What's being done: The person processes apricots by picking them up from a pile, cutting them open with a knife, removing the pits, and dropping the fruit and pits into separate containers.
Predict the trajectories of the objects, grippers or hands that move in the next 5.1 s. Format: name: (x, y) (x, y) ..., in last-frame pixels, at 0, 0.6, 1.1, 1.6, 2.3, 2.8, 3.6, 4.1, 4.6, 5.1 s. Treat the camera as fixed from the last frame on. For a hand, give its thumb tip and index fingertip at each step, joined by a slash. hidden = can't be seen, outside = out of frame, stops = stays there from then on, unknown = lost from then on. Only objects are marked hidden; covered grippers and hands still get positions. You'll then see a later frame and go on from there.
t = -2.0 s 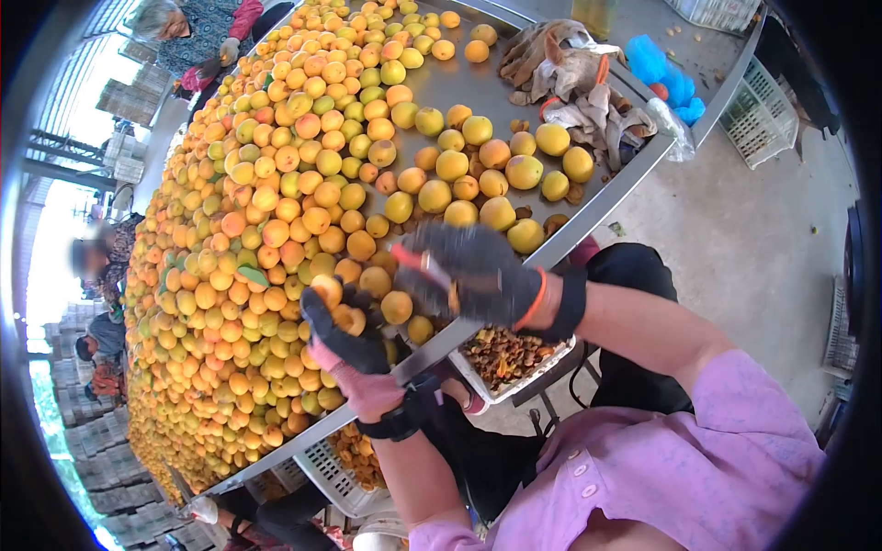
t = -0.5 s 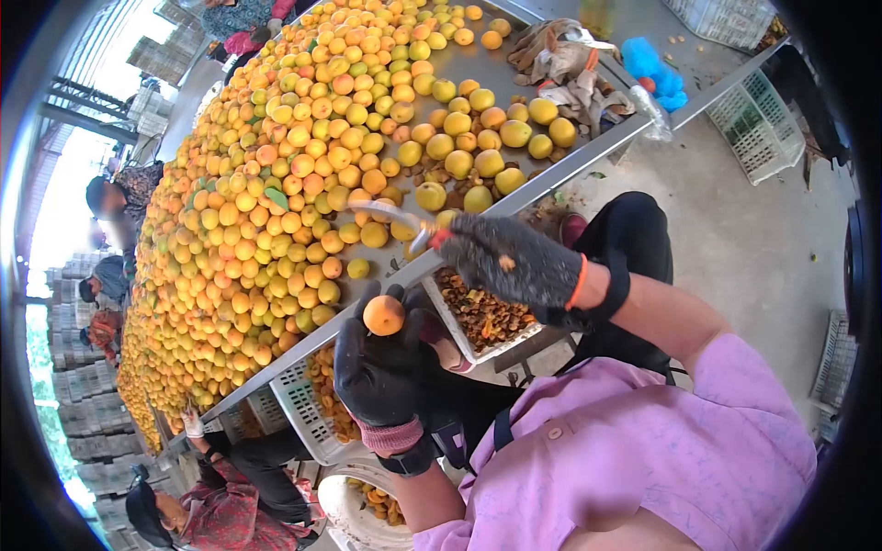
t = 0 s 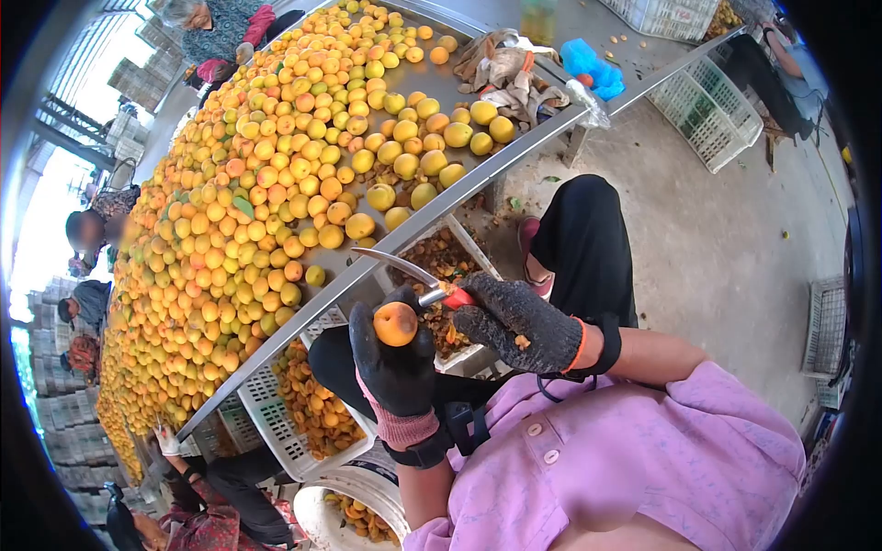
red-handled curved knife: (434, 292) (460, 323) (461, 327) (460, 320) (459, 308) (452, 312) (438, 310) (441, 303) (417, 304) (403, 319)
orange apricot with a red blush: (395, 324) (417, 314) (434, 302) (428, 303) (448, 294) (437, 303) (423, 298) (423, 300) (397, 312) (384, 339)
left hand: (427, 328)/(371, 296) (420, 326)/(386, 290) (464, 323)/(404, 290) (398, 304)/(429, 286) (447, 295)/(431, 271) (451, 300)/(410, 281) (442, 311)/(428, 295) (429, 303)/(413, 287) (420, 324)/(392, 300) (380, 341)/(382, 317)
right hand: (456, 361)/(449, 323) (485, 351)/(479, 320) (487, 344)/(488, 326) (482, 343)/(485, 318) (485, 334)/(491, 313) (479, 337)/(486, 319) (476, 324)/(477, 308) (477, 321)/(478, 305) (449, 303)/(453, 288) (430, 318)/(434, 302)

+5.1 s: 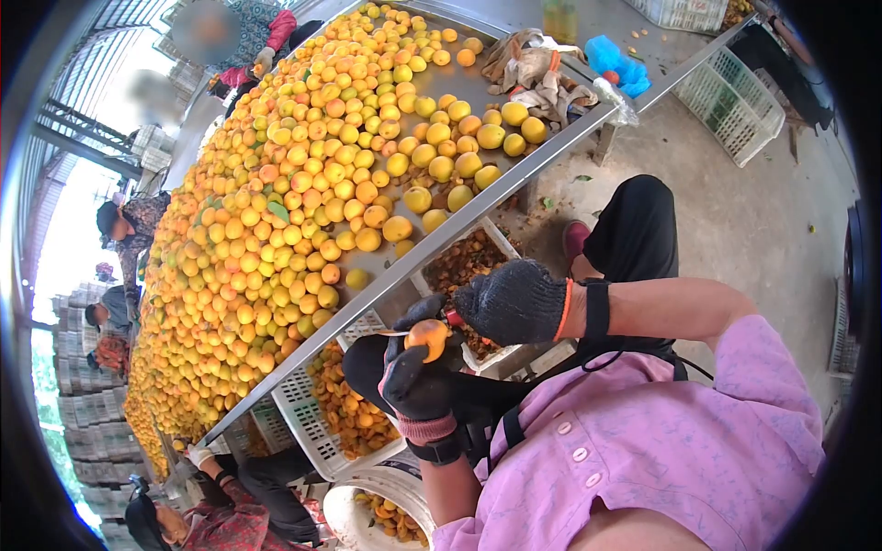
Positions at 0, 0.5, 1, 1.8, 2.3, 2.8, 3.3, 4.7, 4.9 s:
red-handled curved knife: (444, 320) (451, 324) (457, 301) (475, 301) (499, 286) (501, 319) (479, 315) (434, 231) (393, 203)
orange apricot with a red blush: (426, 339) (332, 410) (336, 515) (448, 312) (485, 289) (469, 292) (463, 294) (411, 222) (375, 196)
left hand: (422, 342)/(423, 318) (307, 416)/(308, 385) (311, 512)/(318, 498) (456, 312)/(430, 280) (459, 289)/(469, 259) (484, 291)/(450, 258) (437, 298)/(437, 265) (397, 212)/(405, 208) (352, 178)/(367, 171)
right hand: (470, 318)/(474, 302) (482, 310)/(489, 300) (481, 322)/(473, 292) (494, 341)/(493, 310) (516, 325)/(515, 291) (524, 352)/(528, 330) (505, 354)/(495, 329) (460, 276)/(441, 243) (423, 230)/(406, 205)

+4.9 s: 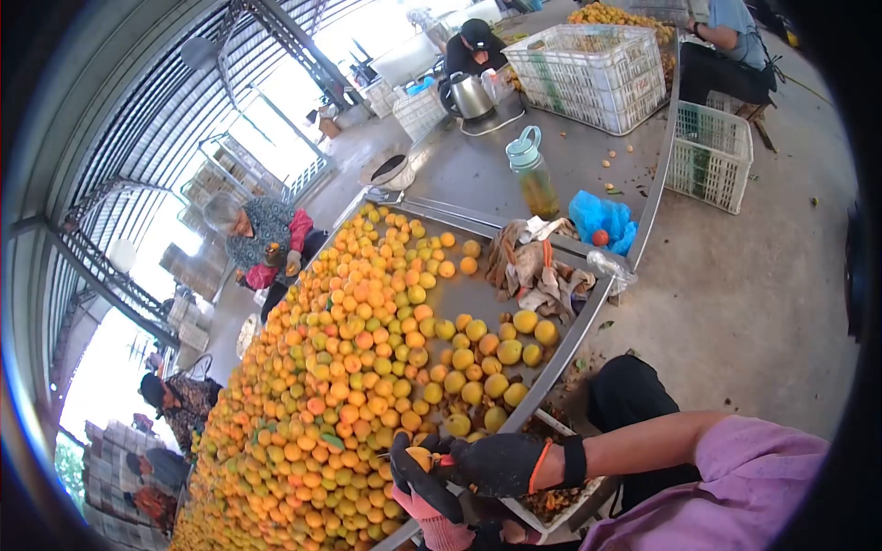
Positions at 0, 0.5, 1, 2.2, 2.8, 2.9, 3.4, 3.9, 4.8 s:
red-handled curved knife: (436, 460) (414, 441) (413, 405) (407, 413) (401, 419) (400, 415) (409, 386) (410, 390) (417, 396)
orange apricot with a red blush: (419, 459) (397, 435) (378, 448) hidden hidden hidden (418, 421) (417, 419) (432, 431)
left hand: (397, 453)/(408, 435) (380, 430)/(394, 422) (363, 446)/(367, 429) (420, 424)/(433, 413) (440, 434)/(426, 424) (435, 432)/(416, 422) (420, 429)/(413, 413) (430, 422)/(403, 404) (444, 428)/(416, 414)
right hand: (464, 478)/(446, 458) (413, 453)/(413, 458) (418, 432)/(411, 414) (439, 432)/(424, 411) (429, 446)/(422, 420) (421, 443)/(423, 419) (424, 419)/(426, 407) (424, 417)/(428, 402) (432, 425)/(446, 415)

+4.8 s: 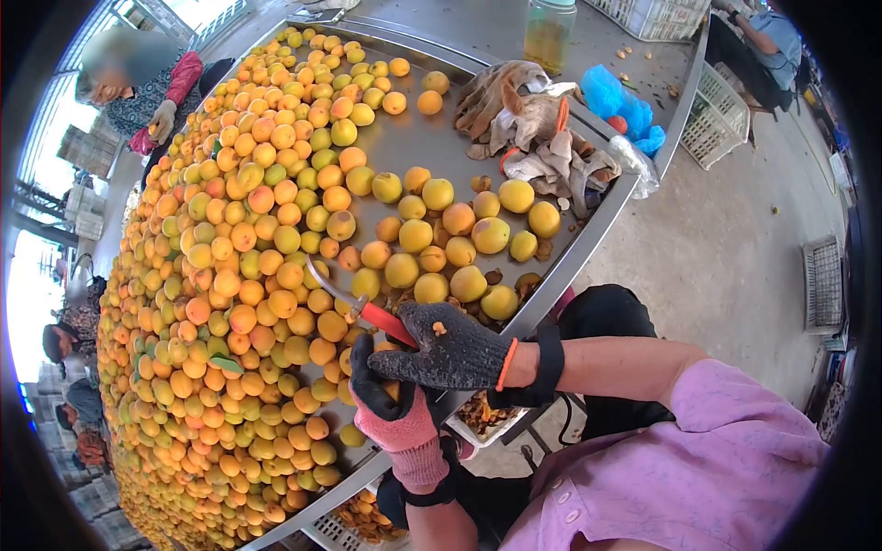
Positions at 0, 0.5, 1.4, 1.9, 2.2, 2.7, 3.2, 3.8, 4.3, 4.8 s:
red-handled curved knife: (358, 307) (369, 326) (542, 307) (552, 323) (538, 284) (484, 311) (477, 403) (452, 343) (492, 253) (474, 262)
orange apricot with a red blush: (389, 369) (406, 379) (384, 374) (417, 376) (444, 395) (414, 384) (397, 372) (387, 373) outside hidden
left hand: (405, 363)/(359, 340) (427, 371)/(393, 346) (406, 379)/(366, 338) (438, 387)/(412, 338) (461, 409)/(451, 364) (427, 391)/(409, 345) (422, 367)/(380, 333) (381, 363)/(383, 342) outside/(313, 539) (325, 547)/(312, 542)
right hand: (388, 360)/(407, 339) (410, 370)/(412, 345) (453, 364)/(450, 327) (507, 369)/(474, 341) (513, 364)/(494, 348) (440, 359)/(442, 351) (421, 401)/(418, 380) (426, 351)/(426, 323) (451, 302)/(449, 285) (463, 323)/(464, 292)

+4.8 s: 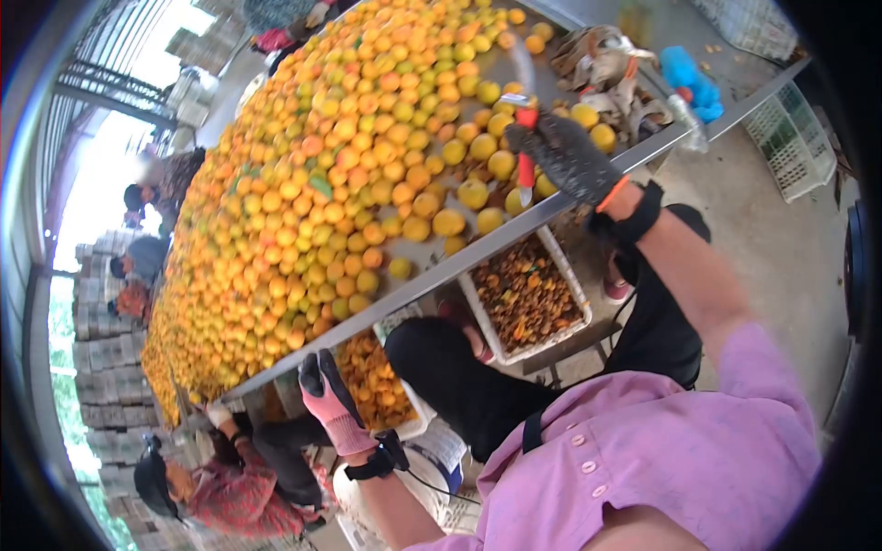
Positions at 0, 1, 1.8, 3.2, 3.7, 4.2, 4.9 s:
red-handled curved knife: (524, 105) (521, 104) (499, 346) (511, 366) (564, 336) (575, 310) (575, 296)
yellow-orange apricot: hidden (402, 180) (477, 360) (477, 345) (541, 320) (567, 299) (555, 272)
left hand: (325, 357)/(315, 353) (393, 157)/(400, 161) (430, 352)/(469, 316) (433, 339)/(443, 281) (474, 311)/(498, 235) (549, 272)/(484, 219) (563, 277)/(551, 258)
right hand: (508, 136)/(516, 131) (529, 127)/(537, 121) (510, 375)/(512, 350) (535, 413)/(512, 385) (571, 370)/(573, 345) (588, 359)/(586, 333) (583, 361)/(582, 325)

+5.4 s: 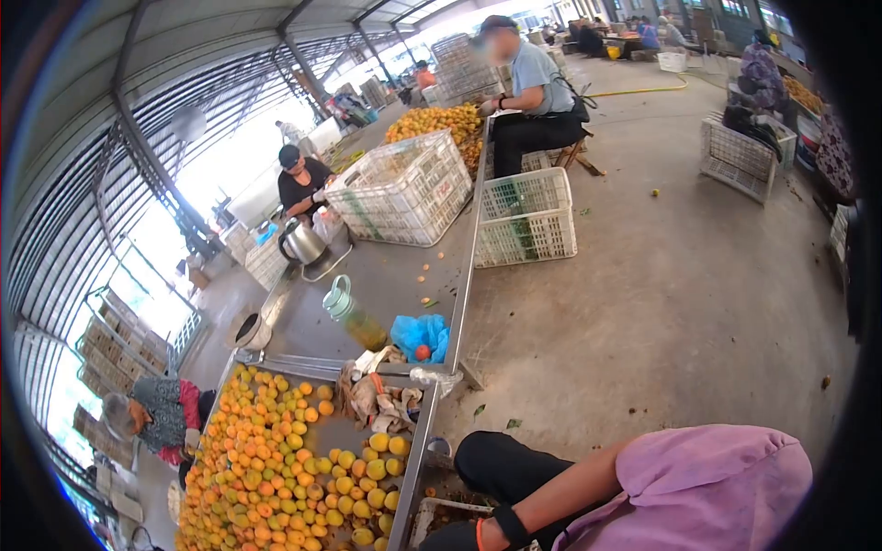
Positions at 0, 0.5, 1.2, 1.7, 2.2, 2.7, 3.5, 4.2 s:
red-handled curved knife: hidden hidden (326, 550) (327, 545) (330, 538) (312, 528) (313, 493) (344, 502)
yellow-orange apricot: hidden hidden outside outside outside (324, 545) stops
left hand: (416, 548)/(401, 543) outside outside (322, 546)/(319, 544) outside (325, 545)/(323, 534) (311, 544)/(319, 533) (351, 533)/(295, 533)
right hand: outside outside outside outside/(343, 549) (334, 545)/(343, 539) (321, 544)/(325, 534) (320, 511)/(324, 501) (332, 524)/(327, 517)

